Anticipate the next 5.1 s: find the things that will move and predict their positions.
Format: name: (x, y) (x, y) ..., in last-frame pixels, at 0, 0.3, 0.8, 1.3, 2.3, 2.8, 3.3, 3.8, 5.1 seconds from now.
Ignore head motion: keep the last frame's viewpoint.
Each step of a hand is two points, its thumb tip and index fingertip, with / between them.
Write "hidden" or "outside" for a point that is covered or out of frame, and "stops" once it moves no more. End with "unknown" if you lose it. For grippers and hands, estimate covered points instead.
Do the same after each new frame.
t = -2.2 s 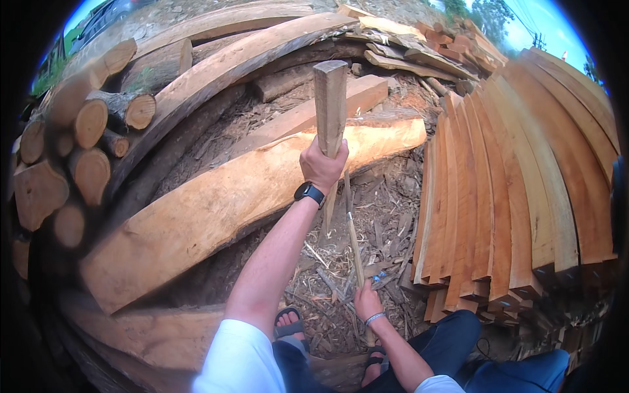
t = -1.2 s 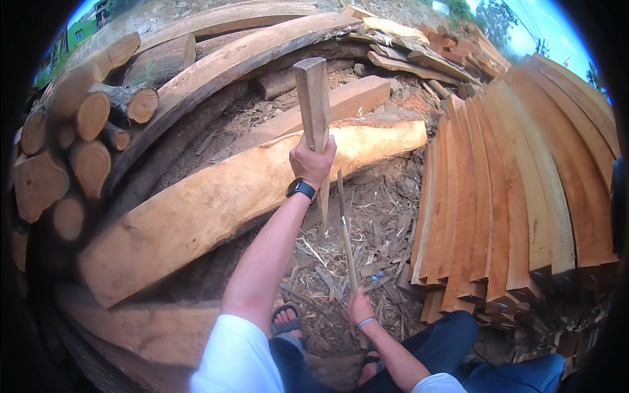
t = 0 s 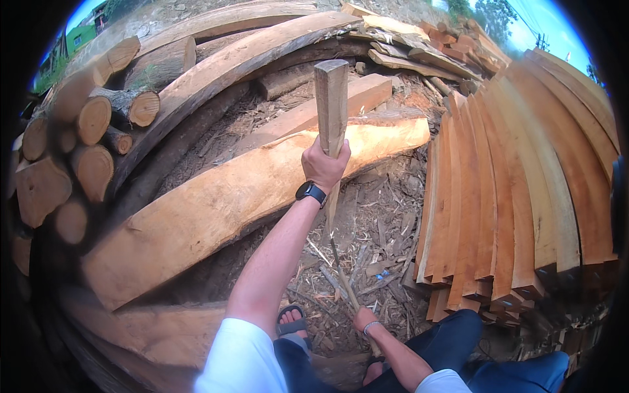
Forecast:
tapered wooden stake: (332, 143) (320, 143) (322, 143) (298, 146) (309, 152) (308, 150) (299, 154) (296, 154) (315, 152)
long wooden-handled knife: (346, 285) (352, 258) (345, 280) (347, 270) (342, 269) (342, 287) (343, 275) (341, 282) (339, 283)
left hand: (342, 141)/(331, 139) (335, 139)/(323, 139) (340, 143)/(334, 147) (316, 149)/(313, 148) (323, 152)/(318, 150) (321, 149)/(315, 149) (308, 147)/(305, 147) (304, 142)/(299, 142) (328, 139)/(319, 143)
right hand: (351, 313)/(358, 312) (351, 299)/(360, 297) (351, 308)/(357, 306) (349, 304)/(354, 303) (345, 310)/(349, 303) stops

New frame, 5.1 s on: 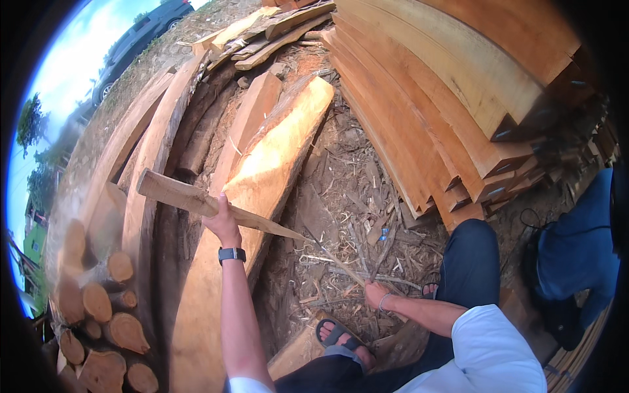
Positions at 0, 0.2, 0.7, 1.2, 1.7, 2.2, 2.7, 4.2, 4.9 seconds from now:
long wooden-handled knife: (350, 272) (356, 275) (344, 262) (355, 275) (356, 276) (348, 273) (350, 272) (349, 263) (340, 252)
left hand: (221, 193)/(220, 200) (217, 193)/(217, 199) (210, 200)/(211, 206) (213, 197)/(213, 204) (214, 198)/(214, 204) (212, 200)/(212, 207) (212, 199)/(214, 206) (194, 183)/(195, 179) (194, 184)/(196, 187)
right hand: (369, 294)/(370, 286) (372, 295)/(373, 285) (368, 291)/(369, 282) (373, 294)/(372, 285) (373, 291)/(374, 284) (370, 294)/(371, 288) (370, 296)/(374, 289) (365, 285)/(371, 283) (358, 281)/(367, 281)

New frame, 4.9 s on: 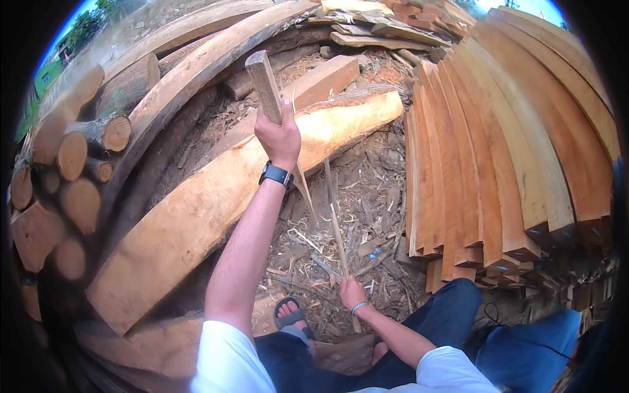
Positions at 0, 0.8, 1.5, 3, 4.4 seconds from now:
long wooden-handled knife: (340, 246) (341, 244) (346, 243) (343, 255) (340, 260)
left hand: (286, 101)/(281, 104) (284, 99)/(279, 104) (282, 99)/(275, 99) (276, 92)/(272, 99) (280, 109)/(257, 109)

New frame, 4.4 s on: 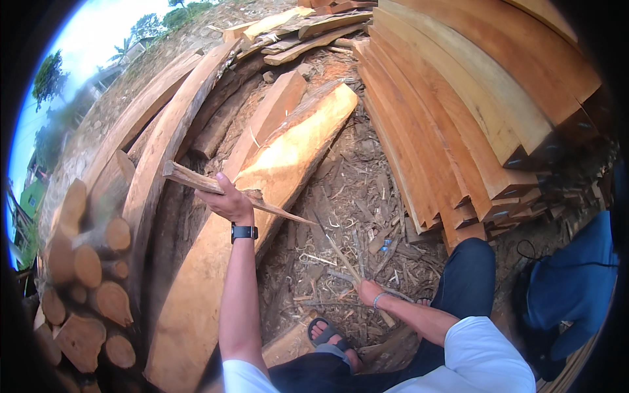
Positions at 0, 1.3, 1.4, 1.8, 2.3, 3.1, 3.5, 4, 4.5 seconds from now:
tapered wooden stake: (239, 196) (239, 194) (235, 198) (242, 187) (238, 190) (238, 189) (237, 190) (229, 193) (242, 179)
long wooden-handled knife: (350, 267) (355, 266) (349, 267) (355, 264) (348, 263) (340, 239) (353, 262) (347, 271) (352, 267)
left hand: (217, 174)/(204, 180) (220, 169)/(199, 177) (215, 174)/(196, 182) (228, 166)/(208, 172) (219, 163)/(224, 165) (225, 161)/(234, 166) (225, 164)/(237, 172) (216, 169)/(228, 176) (238, 150)/(245, 162)
right hand: (361, 288)/(365, 290) (366, 290)/(370, 291) (360, 290)/(363, 290) (365, 290)/(369, 289) (358, 284)/(363, 286) (351, 270)/(357, 273) (360, 282)/(364, 285) (356, 289)/(364, 286) (366, 277)/(367, 281)

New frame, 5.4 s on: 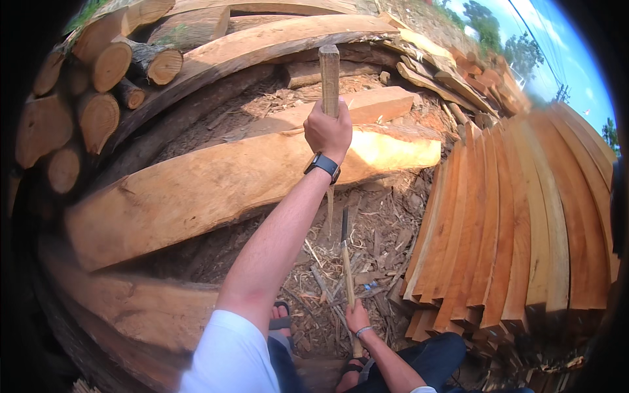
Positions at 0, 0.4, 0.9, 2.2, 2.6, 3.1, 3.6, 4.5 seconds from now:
tapered wooden stake: (330, 130) (338, 130) (335, 135) (343, 134) (358, 138) (346, 145) (344, 150) (338, 152)
left hand: (340, 98)/(336, 109) (350, 99)/(344, 111) (348, 100)/(342, 114) (365, 110)/(348, 112) (377, 115)/(367, 121) (359, 110)/(341, 107) (333, 108)/(334, 111) (320, 106)/(330, 111)
right hand: (348, 306)/(354, 305) (347, 306)/(352, 306) (339, 313)/(345, 313) (337, 309)/(342, 310) (339, 311)/(343, 312) (337, 305)/(341, 303) (335, 308)/(340, 304) (338, 311)/(344, 304)

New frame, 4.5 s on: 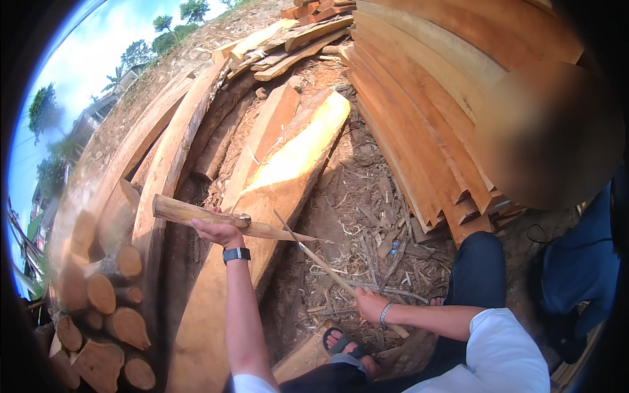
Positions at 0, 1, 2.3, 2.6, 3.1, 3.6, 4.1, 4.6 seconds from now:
long wooden-handled knife: (336, 276) (340, 282) (337, 282) (340, 285) (354, 289) (346, 281) (355, 281) (363, 282)
left hand: (191, 221)/(205, 209) (188, 223)/(200, 213) (185, 226)/(194, 214) (186, 224)/(196, 213) (187, 224)/(196, 213) (183, 226)/(194, 215) (203, 201)/(204, 207) (211, 190)/(215, 195)
right hand: (362, 305)/(363, 296) (365, 311)/(364, 302) (361, 314)/(362, 305) (364, 313)/(365, 304) (368, 314)/(370, 303) (368, 309)/(367, 298) (372, 307)/(373, 293) (376, 301)/(376, 294)

